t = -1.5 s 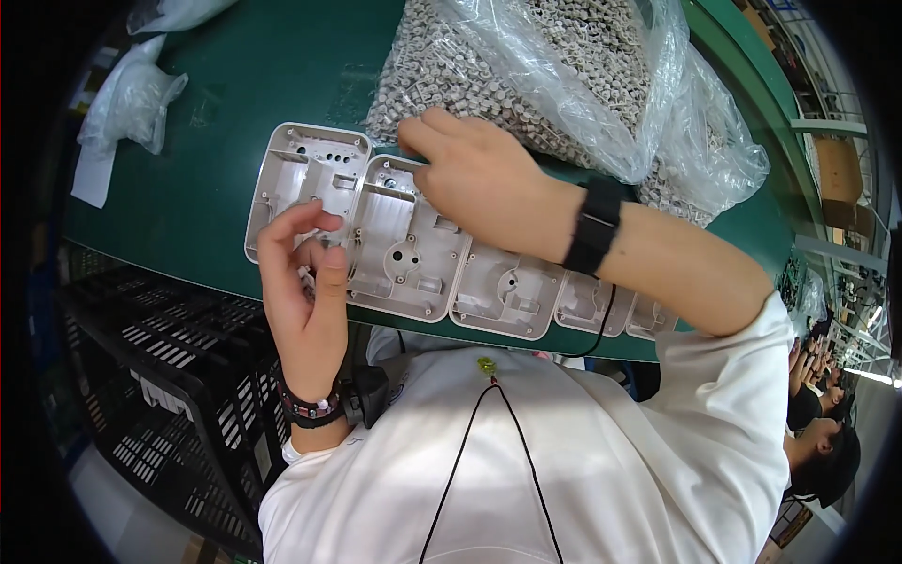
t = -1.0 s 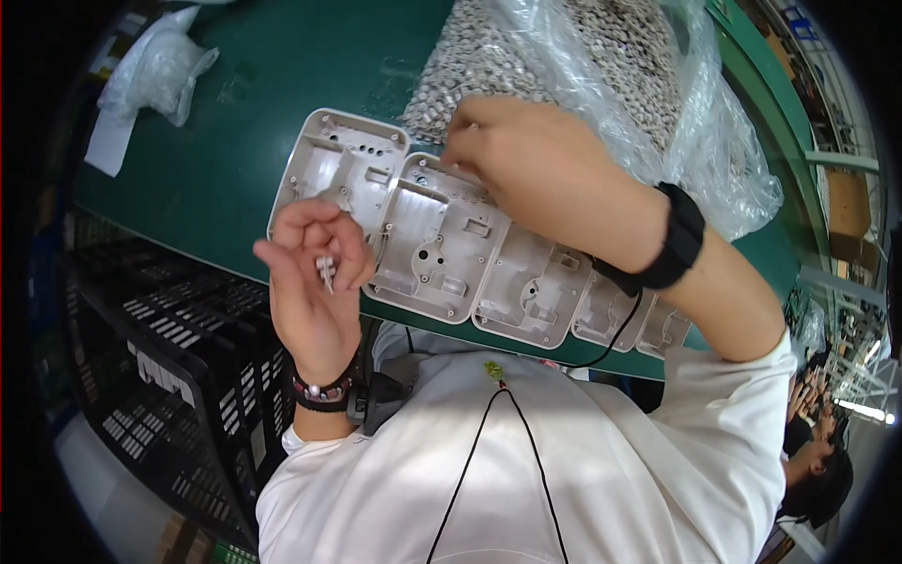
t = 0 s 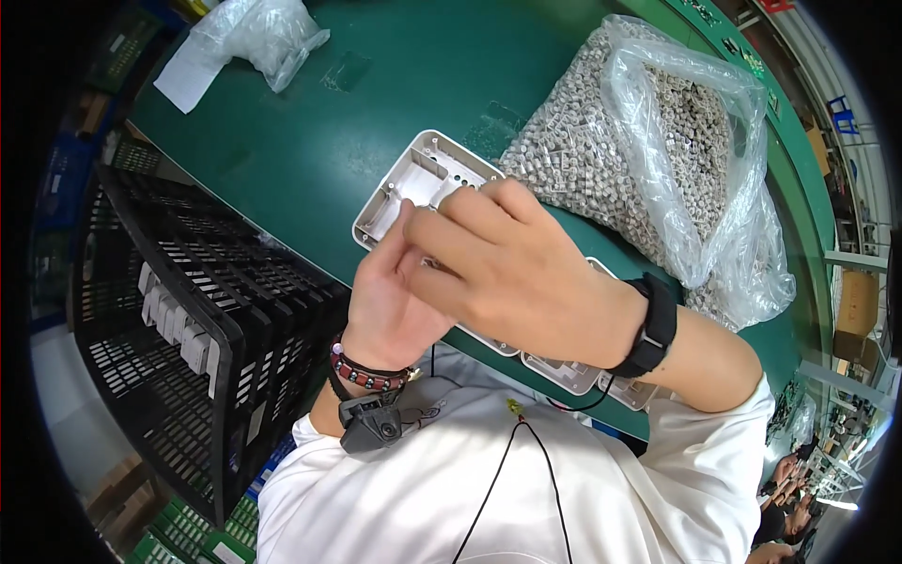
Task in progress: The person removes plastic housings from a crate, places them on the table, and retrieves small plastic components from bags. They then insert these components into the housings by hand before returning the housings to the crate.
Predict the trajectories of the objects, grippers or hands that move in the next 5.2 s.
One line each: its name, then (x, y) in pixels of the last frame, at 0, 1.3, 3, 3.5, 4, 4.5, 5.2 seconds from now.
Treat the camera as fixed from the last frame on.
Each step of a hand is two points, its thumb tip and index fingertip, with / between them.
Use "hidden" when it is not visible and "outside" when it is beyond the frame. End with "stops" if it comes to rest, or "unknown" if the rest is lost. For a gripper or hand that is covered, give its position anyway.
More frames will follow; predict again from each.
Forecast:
handful of small white plastic components: hidden hidden hidden (712, 336) (681, 394) (705, 427) (684, 419)
left hand: (394, 205)/(462, 199) (400, 189)/(388, 163) (668, 329)/(676, 320) (704, 310)/(718, 335) (684, 357)/(695, 379) (704, 418)/(684, 432) (695, 411)/(674, 414)
right hand: (453, 288)/(434, 270) (463, 164)/(465, 158) (735, 219)/(730, 210) (730, 333)/(732, 322) (663, 409)/(682, 408) (698, 451)/(722, 426) (676, 427)/(694, 415)

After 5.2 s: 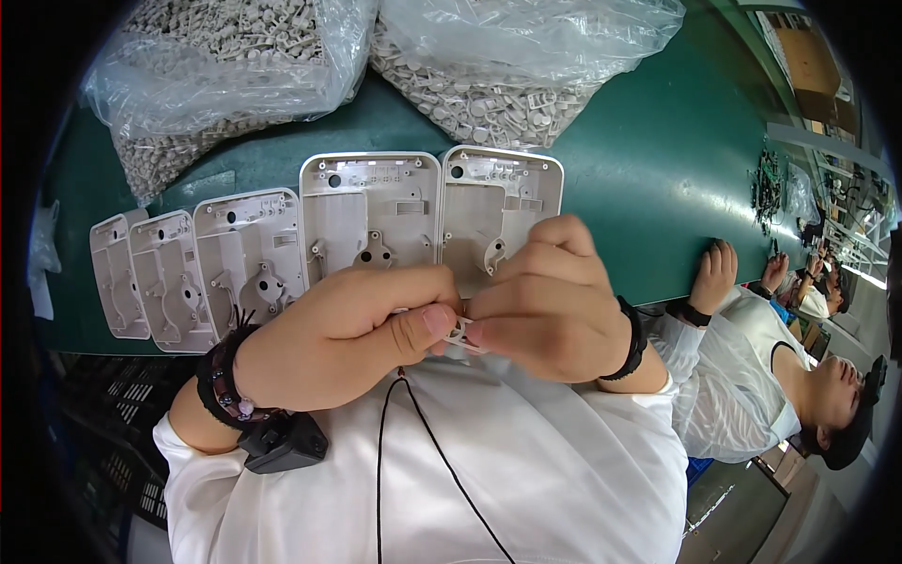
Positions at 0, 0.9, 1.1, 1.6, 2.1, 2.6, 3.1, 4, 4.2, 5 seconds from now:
handful of small white plastic components: (459, 334) (378, 298) (362, 291) (341, 294) hidden hidden hidden (214, 290) (225, 310) hidden
left hand: (458, 323)/(436, 330) (394, 300)/(420, 236) (393, 299)/(384, 225) (357, 311)/(339, 275) (323, 287)/(308, 243) (326, 291)/(318, 231) (228, 341)/(257, 206) (175, 288)/(216, 267) (242, 327)/(238, 312) (232, 296)/(213, 260)
right hand: (467, 344)/(474, 323) (513, 191)/(493, 173) (473, 221)/(448, 193) (364, 304)/(363, 285) (371, 200)/(355, 182) (364, 178)/(365, 169) (336, 223)/(304, 220) (238, 315)/(213, 302) (241, 319)/(210, 304) (251, 213)/(241, 203)

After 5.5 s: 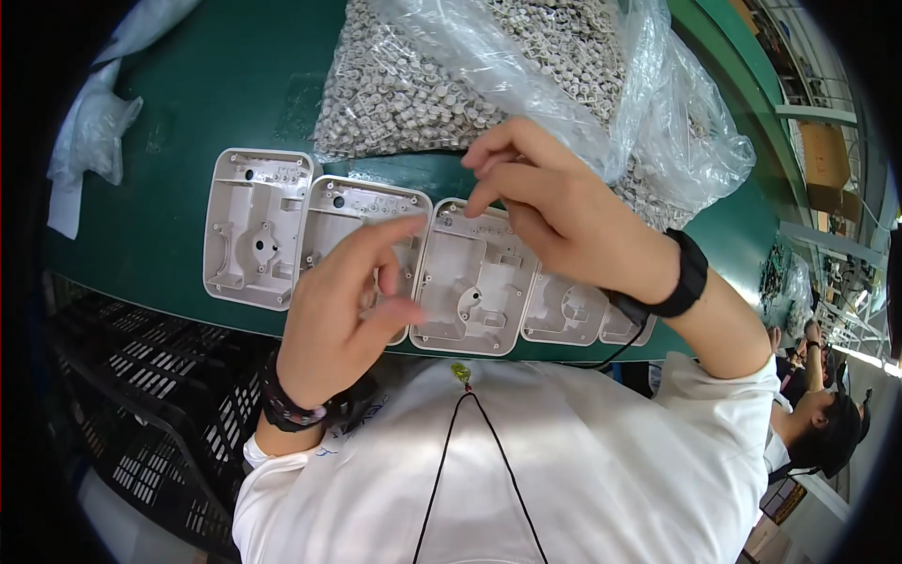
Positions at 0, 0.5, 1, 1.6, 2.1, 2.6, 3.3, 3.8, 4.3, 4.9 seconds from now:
white plastic housing: (258, 228) (258, 228) (258, 228) (258, 228) (258, 228) (258, 228) (258, 228) (264, 237) (260, 231) (237, 236)
white plastic housing: (361, 240) (361, 240) (361, 240) (361, 240) (361, 240) (361, 240) (361, 240) (361, 240) (363, 259) (351, 263)
white plastic housing: (474, 279) (474, 279) (474, 279) (474, 279) (474, 279) (474, 279) (474, 279) (474, 279) (480, 277) (433, 275)
white plastic housing: (567, 302) (567, 302) (567, 302) (567, 302) (567, 302) (567, 302) (567, 302) (567, 302) (577, 275) (546, 278)
white plastic housing: (627, 319) (627, 319) (627, 319) (627, 319) (627, 319) (627, 319) (627, 319) (627, 319) (627, 319) (656, 293)
handful of small white plastic components: hidden (366, 291) (385, 276) hidden hidden hidden hidden hidden hidden hidden
left hand: (433, 310)/(416, 227) (254, 283)/(367, 166) (387, 282)/(377, 265) (325, 245)/(299, 225) (247, 254)/(268, 220) (186, 239)/(253, 187) (232, 215)/(203, 187) (252, 230)/(222, 196) (232, 232)/(212, 197) (193, 233)/(182, 210)
right hand: (494, 242)/(478, 217) (386, 293)/(370, 262) (430, 288)/(410, 273) (349, 190)/(343, 182) (347, 207)/(316, 189) (286, 262)/(265, 246) (233, 161)/(230, 140) (266, 177)/(262, 170) (724, 288)/(694, 210) (576, 324)/(615, 283)

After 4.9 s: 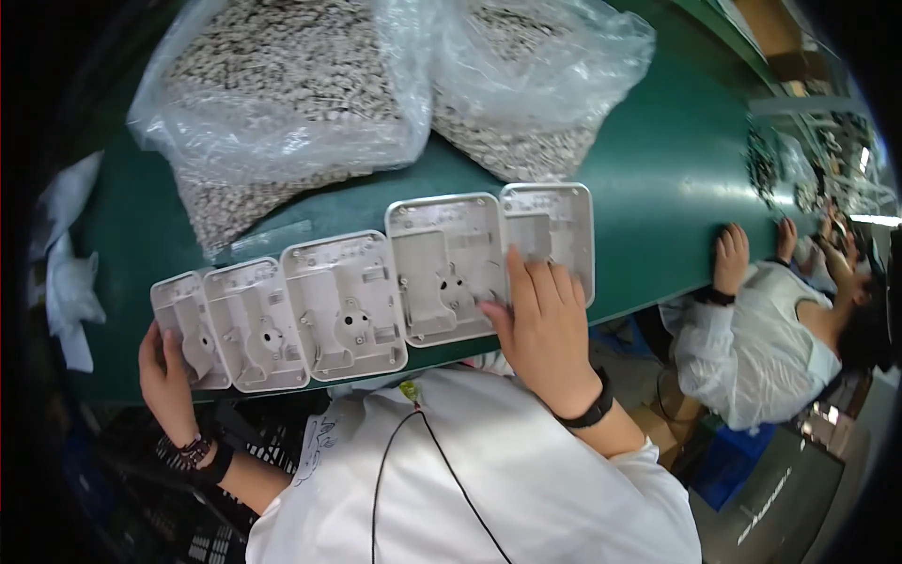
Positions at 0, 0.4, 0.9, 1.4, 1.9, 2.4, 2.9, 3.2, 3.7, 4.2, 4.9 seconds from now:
white plastic housing: (189, 331) (322, 316) (632, 250) (638, 109) (673, 119) stops
white plastic housing: (257, 326) (412, 300) (598, 195) (655, 114) (708, 124) (708, 124) (708, 124) (708, 124) (708, 124) hidden hidden
white plastic housing: (345, 306) (500, 274) (655, 167) (705, 131) hidden hidden hidden hidden hidden hidden hidden
white plastic housing: (448, 269) (587, 237) (694, 137) (745, 130) hidden hidden hidden hidden hidden hidden hidden
white plastic housing: (548, 245) (667, 224) (729, 135) (767, 138) hidden hidden hidden hidden hidden hidden hidden
black plastic crate: (197, 472) (197, 472) (197, 472) (197, 472) (197, 472) (197, 472) (232, 489) (235, 488) (232, 484) (228, 480) (236, 481)
left hand: (166, 338)/(156, 323) (262, 341)/(253, 308) (565, 294)/(539, 242) (611, 158)/(609, 109) (399, 329)/(387, 299) outside (277, 522)/(276, 540) (280, 516)/(282, 538) (283, 529)/(286, 543) (262, 526)/(256, 535) (259, 371)/(240, 368)
right hand: (491, 307)/(513, 249) (602, 264)/(644, 226) (682, 130)/(700, 133) (729, 88)/(744, 83) (555, 486)/(524, 510) (224, 514)/(213, 522) (224, 480)/(210, 474) (229, 473)/(211, 472) (251, 482)/(225, 505) (228, 458)/(201, 474) (246, 469)/(235, 486)

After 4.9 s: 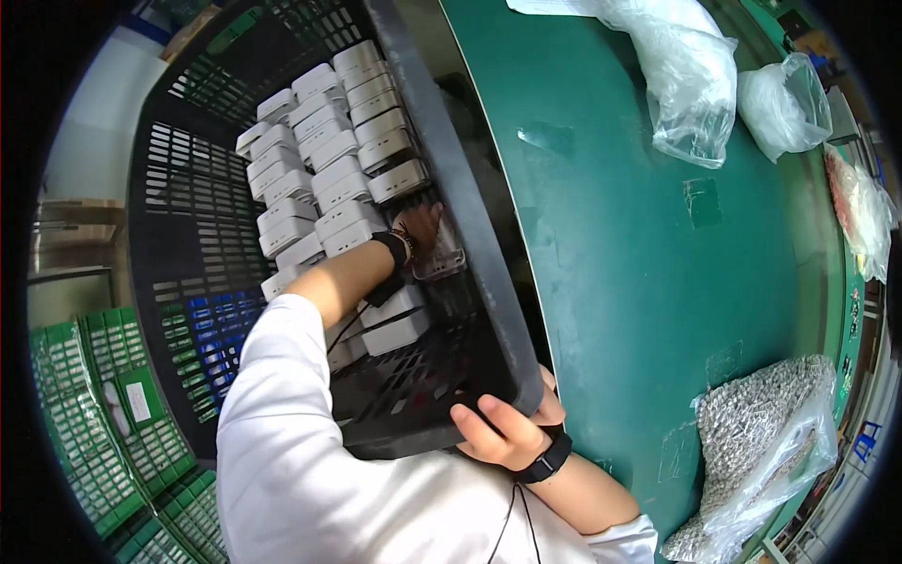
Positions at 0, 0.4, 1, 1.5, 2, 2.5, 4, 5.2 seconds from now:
black plastic crate: (324, 240) (335, 226) (321, 211) (332, 209) (332, 219) (316, 201) (339, 211) (339, 211)
white plastic housing: hidden hidden hidden hidden hidden (390, 184) (670, 522) (621, 525)
left hand: (443, 237)/(444, 208) (442, 230)/(445, 213) (408, 191)/(392, 143) (402, 200)/(394, 150) (407, 203)/(396, 169) (399, 202)/(413, 156) (646, 543)/(671, 536) (634, 523)/(669, 526)
right hand: (461, 408)/(443, 409) (464, 394)/(444, 397) (468, 383)/(441, 385) (460, 384)/(435, 392) (452, 393)/(433, 389) (453, 369)/(432, 375) (615, 563)/(633, 549) (621, 562)/(638, 557)

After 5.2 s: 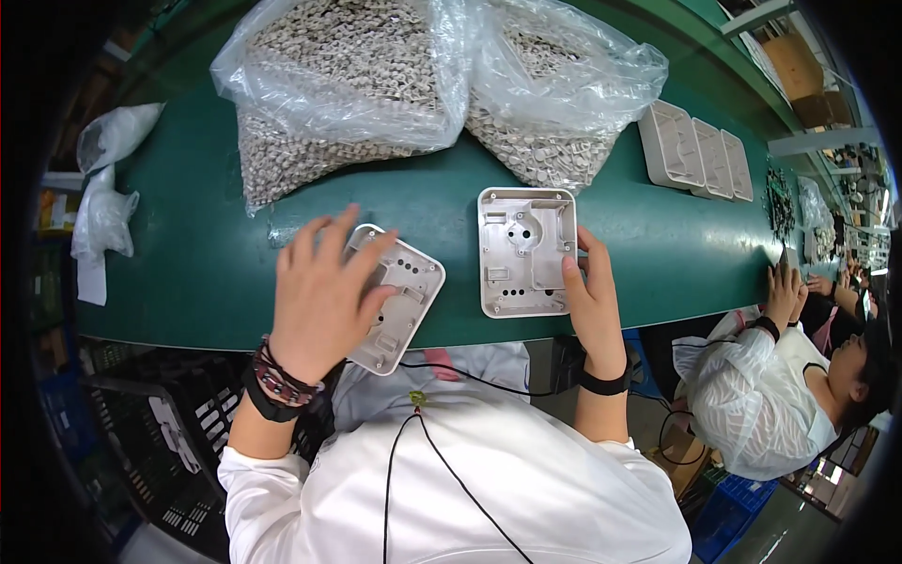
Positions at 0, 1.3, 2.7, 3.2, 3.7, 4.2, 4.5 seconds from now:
white plastic housing: (528, 252) (510, 252) (525, 250) stops
white plastic housing: (386, 299) (432, 248) stops
white plastic housing: hidden hidden hidden (232, 387) (141, 439) (297, 376) (279, 379)
white plastic housing: hidden hidden hidden hidden (92, 457) (223, 285) (225, 270)
left hand: (381, 282)/(392, 227) (411, 248)/(369, 184) (212, 373)/(206, 370) (206, 374)/(198, 368) (121, 459)/(99, 456) (258, 345)/(212, 293) (219, 307)/(199, 257)
right hand: (562, 262)/(574, 229) (509, 260)/(491, 227) (364, 365)/(335, 342) (366, 361)/(328, 339) (334, 372)/(298, 347) (327, 366)/(299, 319) (313, 360)/(288, 318)

